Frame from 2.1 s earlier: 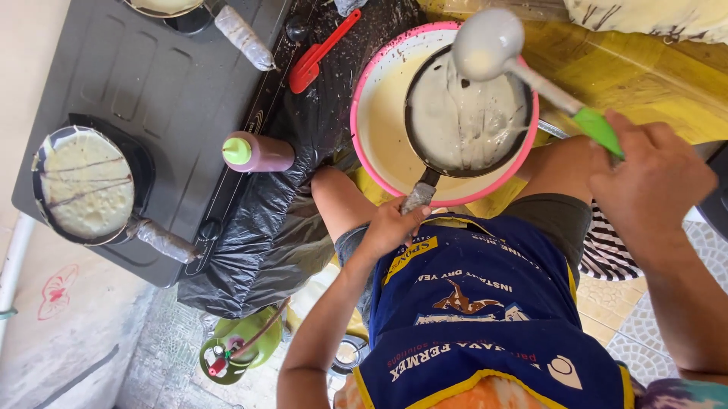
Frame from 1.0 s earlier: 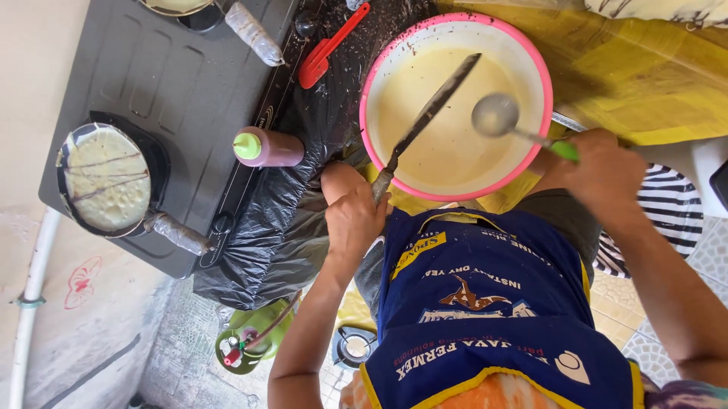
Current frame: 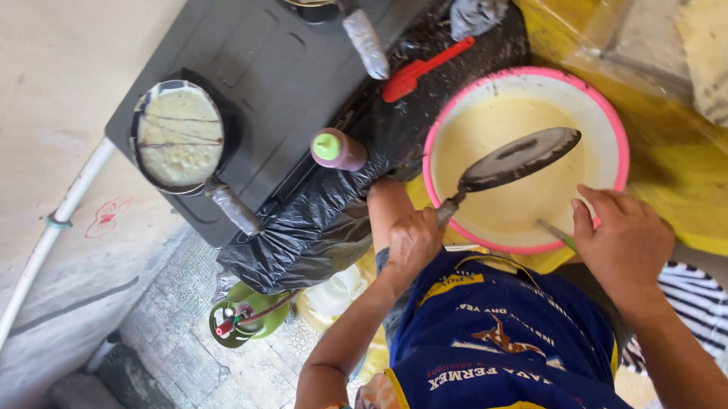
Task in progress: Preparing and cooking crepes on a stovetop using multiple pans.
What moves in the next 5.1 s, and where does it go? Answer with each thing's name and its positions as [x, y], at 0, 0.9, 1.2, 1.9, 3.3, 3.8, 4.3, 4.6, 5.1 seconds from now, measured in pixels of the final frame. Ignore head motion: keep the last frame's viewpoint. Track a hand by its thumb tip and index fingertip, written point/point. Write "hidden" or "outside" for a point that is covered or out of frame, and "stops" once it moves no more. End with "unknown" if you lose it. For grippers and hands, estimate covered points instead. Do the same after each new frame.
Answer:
black frying pan with wrapped handle: [519, 159] outside outside [355, 49] stops
black frying pan with wrapped handle: [318, 5] outside outside outside [215, 201] [518, 204] [521, 180] [418, 132] [300, 148]
chocolate squeeze bottle with green cap: [339, 150] [339, 150] [339, 150] [339, 150] [359, 134] [577, 212] [641, 269] [551, 144] [455, 135]
left hand: [445, 215]/[429, 220] [359, 86]/[369, 100] [329, 26]/[345, 42] [455, 187]/[475, 210] [316, 301]/[307, 299] [466, 287]/[457, 285] [468, 272]/[456, 271] [403, 259]/[395, 247] [361, 296]/[342, 292]
right hand: [580, 204]/[586, 189] outside/[446, 4] [678, 171]/[627, 149] outside [337, 151]/[358, 117] [552, 243]/[586, 206] [598, 263]/[636, 230] [523, 169]/[554, 119] [383, 175]/[382, 141]

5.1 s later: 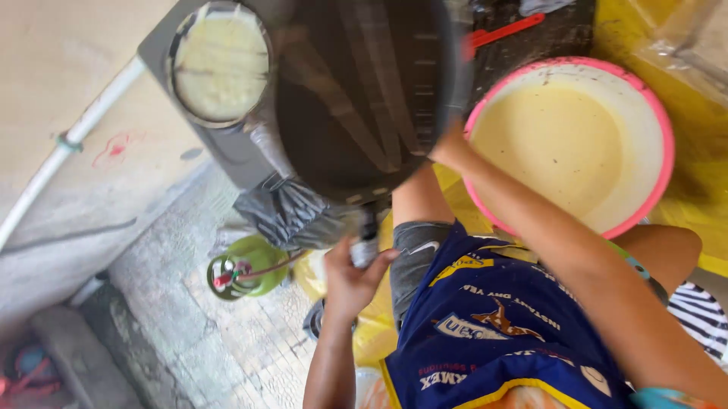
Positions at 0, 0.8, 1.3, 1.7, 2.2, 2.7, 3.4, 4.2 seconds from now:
black frying pan with wrapped handle: [358, 91] [567, 90] [559, 98] [508, 105] [505, 110] [491, 110] [538, 103] [523, 89]
metal ladle with green handle: [631, 261] [631, 261] [585, 212] [602, 188] [610, 191] [600, 185] [651, 180] [676, 98]
chocolate squeeze bottle with green cap: [511, 108] [380, 82] stops
left hand: [395, 254]/[375, 248] [581, 103]/[565, 116] [498, 161]/[479, 157] [460, 189]/[445, 200] [456, 196]/[449, 205] [447, 197]/[435, 209] [469, 170]/[449, 176] [464, 179]/[471, 195]
right hand: [422, 144]/[427, 109] [442, 216]/[425, 220] [592, 222]/[610, 210] [620, 212]/[644, 219] [646, 214]/[651, 218] [625, 208]/[631, 214] [719, 236]/outside outside

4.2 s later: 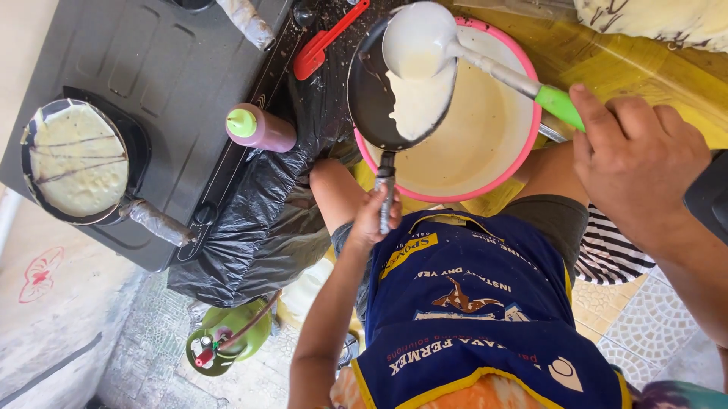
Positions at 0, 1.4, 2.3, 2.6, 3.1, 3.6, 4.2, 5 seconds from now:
black frying pan with wrapped handle: [398, 85] [495, 100] [442, 108] [447, 105] [458, 95] [409, 63] [115, 157] [90, 168]
black frying pan with wrapped handle: [75, 160] [75, 160] [75, 160] [75, 160] [75, 160] [84, 172] [250, 52] outside
metal ladle with green handle: [495, 70] [531, 71] [495, 164] [497, 171] [520, 178] stops
crepe with chocolate stripes: [77, 160] [77, 160] [77, 160] [77, 160] [77, 160] [85, 171] [248, 53] [485, 17]
left hand: [383, 185]/[396, 196] [455, 211]/[454, 212] [387, 189]/[369, 189] [389, 191]/[374, 189] [407, 195]/[394, 196] [287, 191]/[296, 199] [154, 213]/[178, 210] [170, 264]/[185, 262]
right hand: [589, 124]/[580, 86] [602, 132]/[607, 101] [526, 178]/[528, 186] [517, 183]/[519, 185] [431, 218]/[417, 201] [116, 230]/[138, 236] [372, 140]/[335, 136] [652, 101]/[701, 51]

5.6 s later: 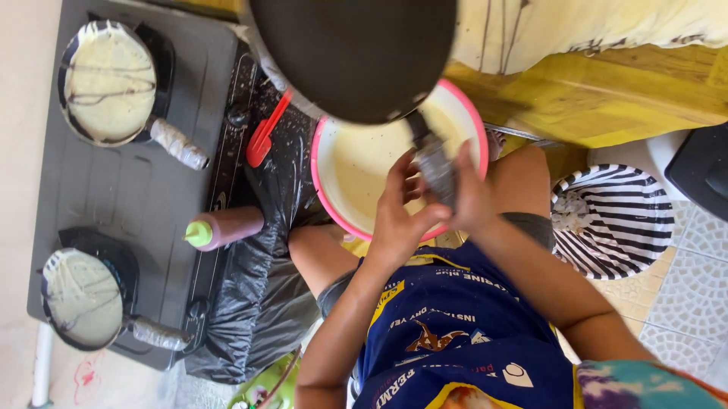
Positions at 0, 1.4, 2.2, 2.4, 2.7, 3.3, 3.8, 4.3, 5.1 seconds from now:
black frying pan with wrapped handle: [353, 48] outside outside outside outside outside outside [269, 233] [346, 184]
chocolate squeeze bottle with green cap: [224, 227] [224, 227] [224, 227] [224, 227] [224, 227] [224, 227] [224, 227] [339, 186] [476, 206]
crepe with chocolate stripes: [506, 34] [506, 34] [521, 32] [523, 51] [529, 57] [521, 29] stops
left hand: [444, 210]/[412, 162] outside [491, 7]/outside [494, 13]/outside outside [407, 96]/[398, 85] [226, 398]/[228, 392] [326, 318]/[329, 314] [368, 274]/[367, 281]
right hand: [485, 134]/[434, 168] outside outside [548, 15]/outside [577, 2]/outside [479, 181]/[471, 169] [270, 255]/[249, 195] [334, 216]/[328, 158] [456, 221]/[476, 174]

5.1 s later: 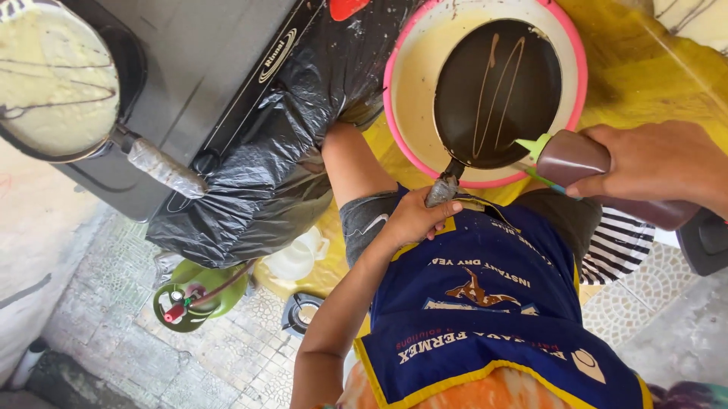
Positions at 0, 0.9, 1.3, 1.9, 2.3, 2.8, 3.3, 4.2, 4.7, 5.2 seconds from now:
black frying pan with wrapped handle: [498, 94] [378, 46] [478, 88] [477, 62] [461, 39] [457, 25] [536, 89] [587, 77] [544, 45] [548, 69]
metal ladle with green handle: [539, 177] [539, 177] [540, 140] [563, 117] [577, 54] [576, 72] [583, 82] [635, 66] [536, 141] [515, 162]
chocolate squeeze bottle with green cap: [603, 176] [386, 104] [289, 72] stops
left hand: [459, 205]/[445, 213] [384, 236]/[380, 225] [419, 182]/[410, 198] [416, 147]/[406, 167] [408, 130]/[406, 152] [435, 164]/[439, 170] [463, 133]/[452, 162] [476, 190]/[471, 195] [412, 146]/[391, 151] [434, 147]/[403, 156]
right hand: [574, 184]/[608, 144] [449, 140]/[451, 121] [578, 146]/[581, 159] [635, 167]/[647, 135] [648, 125]/[652, 90] [667, 149]/[672, 107] [640, 151]/[657, 115] [696, 161]/[719, 116] [556, 164]/[577, 172] [535, 180]/[531, 180]

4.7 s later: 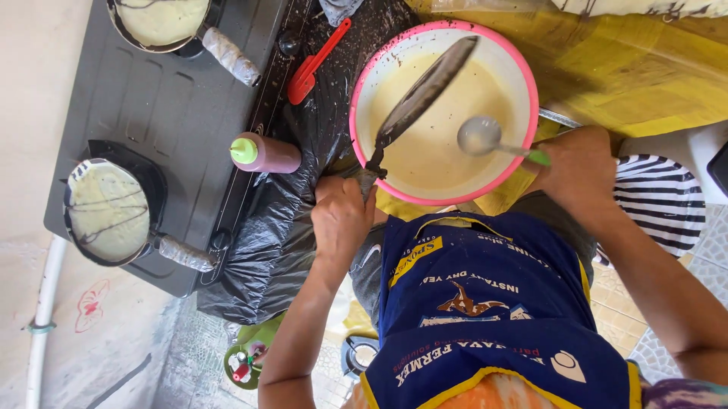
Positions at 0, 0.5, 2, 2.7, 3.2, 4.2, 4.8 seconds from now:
black frying pan with wrapped handle: [160, 17] [160, 17] outside outside outside [199, 240] [437, 161]
black frying pan with wrapped handle: [428, 91] [444, 105] outside outside outside outside hidden
metal ladle with green handle: [506, 148] [499, 170] [531, 187] stops
chocolate squeeze bottle with green cap: [266, 153] [266, 153] [266, 153] [266, 153] [266, 153] [275, 151] [516, 136]
left hand: [373, 186]/[354, 196] [394, 182]/[370, 196] [204, 45]/[231, 56] [287, 126]/[347, 118] [387, 139]/[409, 129] [294, 316]/[304, 313] [428, 244]/[428, 258]
right hand: [530, 165]/[557, 166] [522, 182]/[521, 182] [503, 38]/[482, 41] outside outside [272, 174]/[272, 129] [504, 169]/[534, 123]

